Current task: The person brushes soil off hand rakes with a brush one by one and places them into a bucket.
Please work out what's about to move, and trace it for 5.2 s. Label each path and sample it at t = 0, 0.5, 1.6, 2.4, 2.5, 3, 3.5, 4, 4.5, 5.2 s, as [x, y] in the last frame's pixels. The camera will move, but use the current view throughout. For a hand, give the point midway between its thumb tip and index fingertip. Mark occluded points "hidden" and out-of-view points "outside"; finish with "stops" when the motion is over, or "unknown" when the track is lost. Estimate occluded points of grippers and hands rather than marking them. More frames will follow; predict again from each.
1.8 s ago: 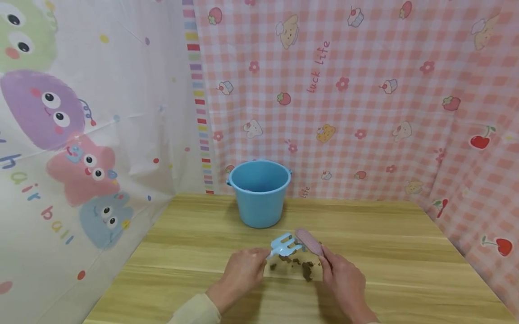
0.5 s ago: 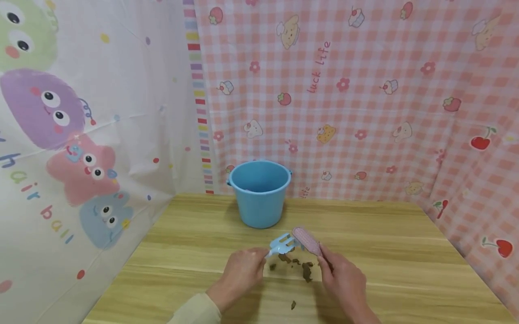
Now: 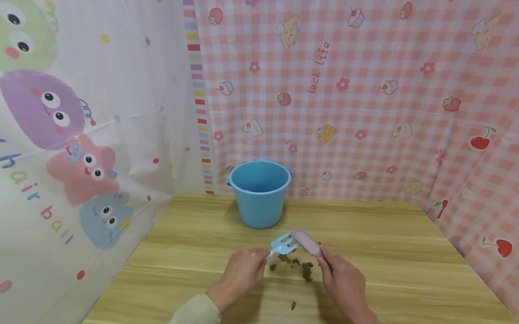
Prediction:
pink cleaning brush: [309, 244] [296, 249] [302, 242] [299, 246] [301, 246] [303, 244] [298, 247] [306, 242] [296, 248] [309, 237]
right hand: [315, 249] [306, 253] [309, 246] [306, 250] [307, 250] [310, 248] [306, 251] [311, 247] [303, 252] [315, 242]

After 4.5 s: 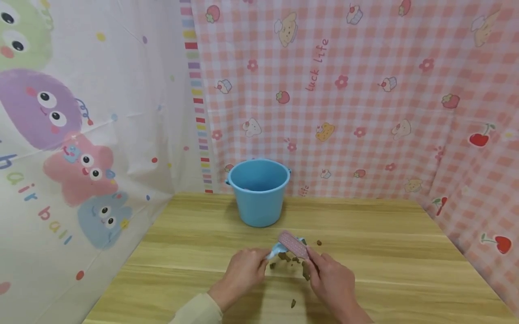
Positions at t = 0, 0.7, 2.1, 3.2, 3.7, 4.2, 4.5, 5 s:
pink cleaning brush: [295, 247] [308, 235] [312, 236] [302, 245] [303, 246] [301, 248] [306, 248] [296, 249]
right hand: [303, 250] [314, 241] [318, 242] [309, 250] [310, 251] [307, 253] [311, 253] [304, 253]

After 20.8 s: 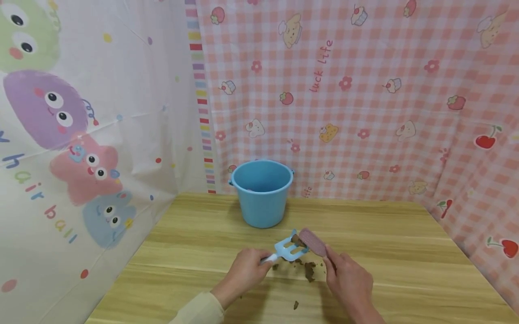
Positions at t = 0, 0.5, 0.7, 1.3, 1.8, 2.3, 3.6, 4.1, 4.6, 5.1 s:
light blue hand rake: [281, 251] [281, 251] [281, 252] [281, 253] [280, 253] [280, 253] [275, 246] [277, 246] [277, 242] [279, 240]

